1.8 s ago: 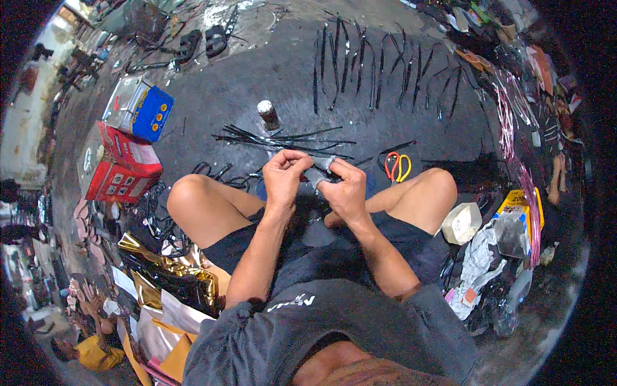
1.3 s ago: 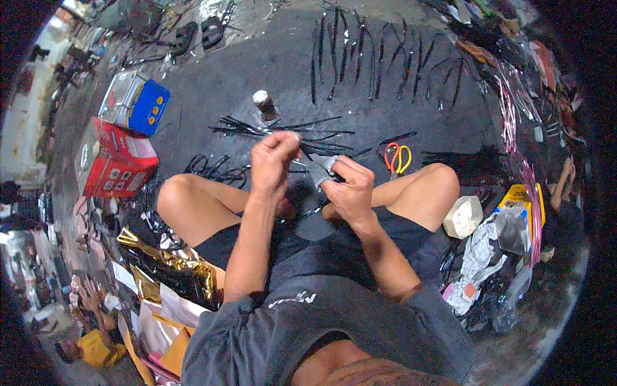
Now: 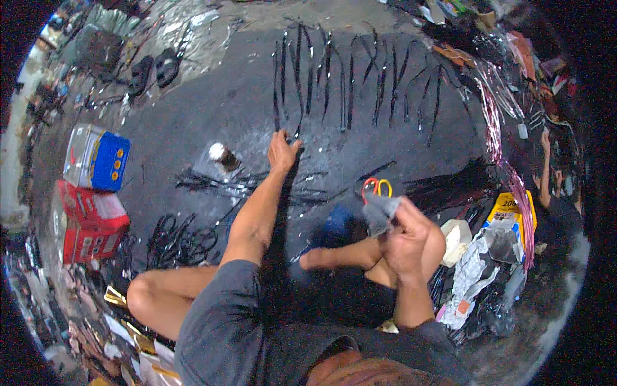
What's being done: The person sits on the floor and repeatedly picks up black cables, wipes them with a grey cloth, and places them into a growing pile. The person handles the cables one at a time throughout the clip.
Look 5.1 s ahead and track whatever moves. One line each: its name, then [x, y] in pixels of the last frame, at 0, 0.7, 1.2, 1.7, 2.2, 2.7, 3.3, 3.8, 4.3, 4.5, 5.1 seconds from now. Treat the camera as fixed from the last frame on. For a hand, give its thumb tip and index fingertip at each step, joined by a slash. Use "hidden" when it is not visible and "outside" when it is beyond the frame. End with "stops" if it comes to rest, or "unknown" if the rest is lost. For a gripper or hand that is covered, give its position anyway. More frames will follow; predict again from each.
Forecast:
grey cloth: [380, 212] [368, 215] [341, 173] [298, 192] [276, 223] [372, 166] [325, 222] [277, 283] [266, 279] [270, 279] [298, 283]
black cable: [299, 87] [314, 134] [295, 198] [261, 155] [274, 257] [104, 275] [284, 272] [267, 287] [270, 282] [280, 278] [228, 248]
black cable: [292, 68] [309, 131] [289, 221] [268, 187] [282, 237] [322, 221] [366, 201] stops
left hand: [300, 143]/[287, 136] [322, 167]/[320, 164] unknown
right hand: [372, 220]/[377, 202] [373, 217]/[371, 203] [340, 177]/[326, 162] [296, 200]/[288, 190] [287, 231]/[281, 213] [375, 173]/[388, 152] [328, 232]/[325, 218] [278, 297]/[261, 274] [276, 289]/[273, 275] [278, 285]/[272, 271] [307, 290]/[303, 283]

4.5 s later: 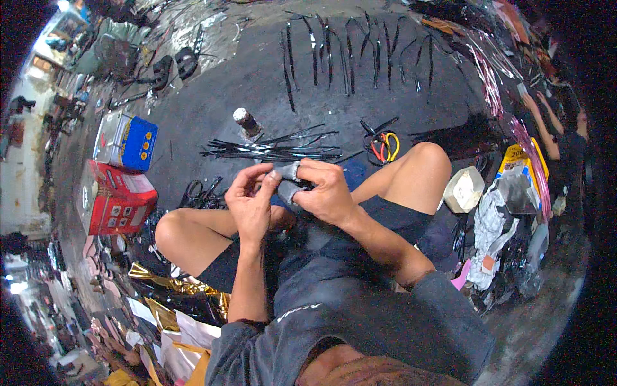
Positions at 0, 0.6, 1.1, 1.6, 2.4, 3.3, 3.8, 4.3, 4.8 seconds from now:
grey cloth: [288, 183] [312, 180] [367, 184] [408, 123] [355, 71] [381, 23] [295, 102] [291, 122] [294, 120]
black cable: [297, 183] [251, 157] [253, 162] hidden hidden hidden hidden hidden hidden
black cable: [372, 135] [372, 135] [372, 135] [377, 134] [336, 97] [364, 101] [326, 140] [305, 124] [321, 165]
left hand: [273, 174]/[269, 168] [172, 126]/[180, 126] [139, 142]/[140, 147] [185, 146]/[173, 141] [329, 112]/[309, 81] [268, 105]/[260, 93] [277, 99]/[273, 94] [279, 114]/[276, 115] [263, 106]/[264, 106]
right hand: [296, 190]/[290, 175] [321, 188]/[317, 178] [373, 189]/[365, 178] [408, 123]/[411, 120] [362, 83]/[347, 64] [384, 23]/[375, 20] [297, 110]/[293, 100] [298, 132]/[303, 121] [306, 129]/[310, 121]

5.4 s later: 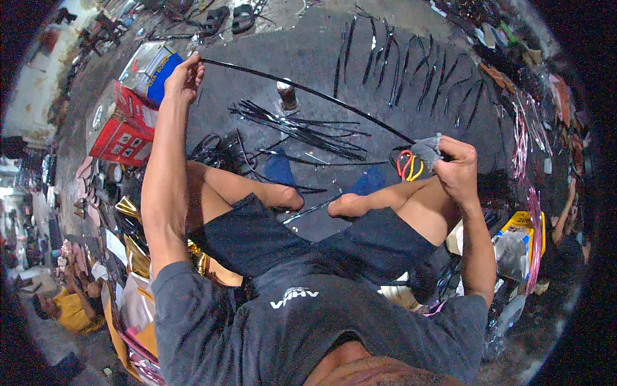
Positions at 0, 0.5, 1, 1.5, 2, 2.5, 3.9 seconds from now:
grey cloth: [427, 152] [406, 128] [394, 131] [393, 125] [407, 119] [366, 126] [403, 122]
black cable: [323, 163] [323, 163] [337, 163] [360, 138] [358, 75] [359, 142] hidden
black cable: hidden hidden hidden [334, 152] [280, 20] [364, 102] hidden
left hand: [197, 54]/[198, 59] [284, 132]/[270, 122] [303, 165]/[305, 159] [343, 149]/[338, 148] [294, 43]/[298, 53] [367, 122]/[374, 138] [329, 103]/[328, 98]
right hand: [434, 158]/[429, 149] [410, 141]/[412, 119] [404, 142]/[401, 121] [397, 142]/[397, 115] [399, 126]/[391, 121] [381, 148]/[372, 128] [411, 132]/[413, 113]

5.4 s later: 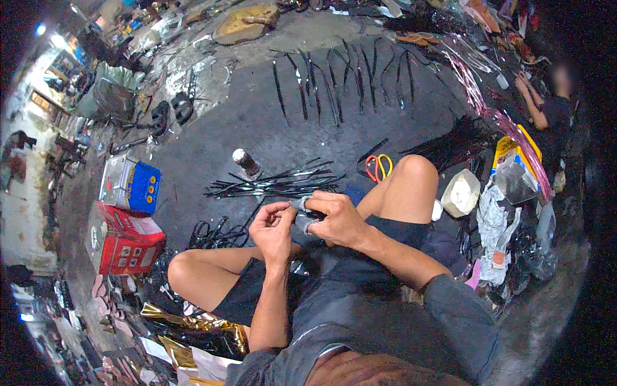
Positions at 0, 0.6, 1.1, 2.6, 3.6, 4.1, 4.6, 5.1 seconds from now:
grey cloth: [303, 214] [300, 223] [357, 202] [360, 143] [316, 216] [337, 228] [368, 197] [365, 165]
black cable: [304, 212] [279, 219] [251, 195] hidden hidden hidden hidden hidden
black cable: [280, 92] [280, 92] [280, 92] [289, 85] [308, 219] [240, 213] [254, 186] hidden
left hand: [292, 208]/[287, 205] [255, 214]/[254, 211] [137, 187]/[140, 188] [308, 114]/[308, 109] [301, 212]/[300, 209] [154, 191]/[159, 192] [160, 169]/[161, 176] [251, 171]/[246, 162]
right hand: [310, 223]/[308, 208] [312, 232]/[310, 220] [370, 208]/[367, 199] [372, 153]/[366, 136] [324, 225]/[322, 213] [349, 232]/[348, 225] [377, 199]/[374, 191] [377, 162]/[374, 152]

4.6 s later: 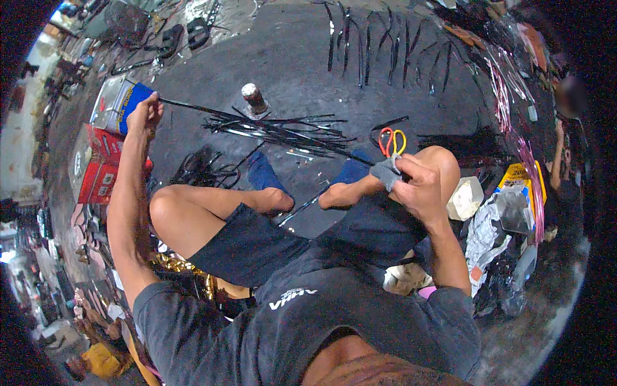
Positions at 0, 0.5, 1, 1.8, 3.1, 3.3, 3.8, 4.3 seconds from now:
grey cloth: [386, 173] [390, 138] [405, 133] [402, 119] [333, 170] [365, 175] [401, 147] [405, 118]
black cable: [332, 39] [332, 39] [334, 42] [341, 27] [290, 149] [244, 134] [280, 128] hidden
left hand: [161, 92]/[161, 100] [261, 110]/[258, 99] [326, 68]/[325, 63] [363, 42]/[361, 37] [254, 127]/[256, 126] [139, 105]/[145, 103] [164, 108]/[157, 120] [325, 83]/[318, 75]
right hand: [394, 178]/[394, 168] [404, 140]/[403, 128] [414, 139]/[412, 130] [401, 129]/[409, 115] [340, 186]/[347, 175] [370, 188]/[376, 177] [408, 152]/[411, 144] [412, 129]/[411, 115]

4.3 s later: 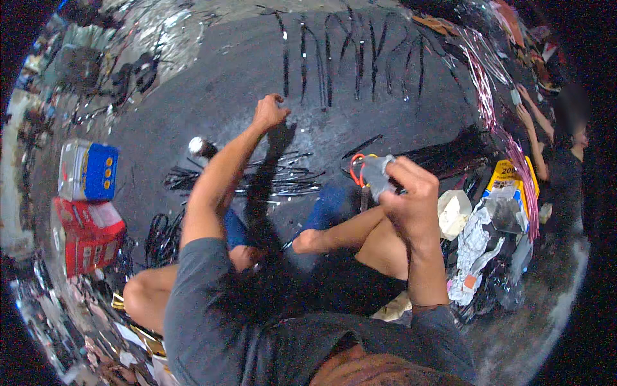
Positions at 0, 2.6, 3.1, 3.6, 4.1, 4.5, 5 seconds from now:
grey cloth: [376, 176] [448, 259] [342, 243] [261, 260] [254, 263] [302, 283] [387, 246]
black cable: [321, 75] [47, 161] [267, 290] [252, 280] [235, 295] [163, 298] [216, 242]
right hand: [385, 190]/[384, 171] [455, 277]/[467, 235] [330, 262]/[348, 219] [274, 270]/[265, 252] [267, 274]/[264, 266] [306, 291]/[309, 284] [395, 244]/[392, 235]

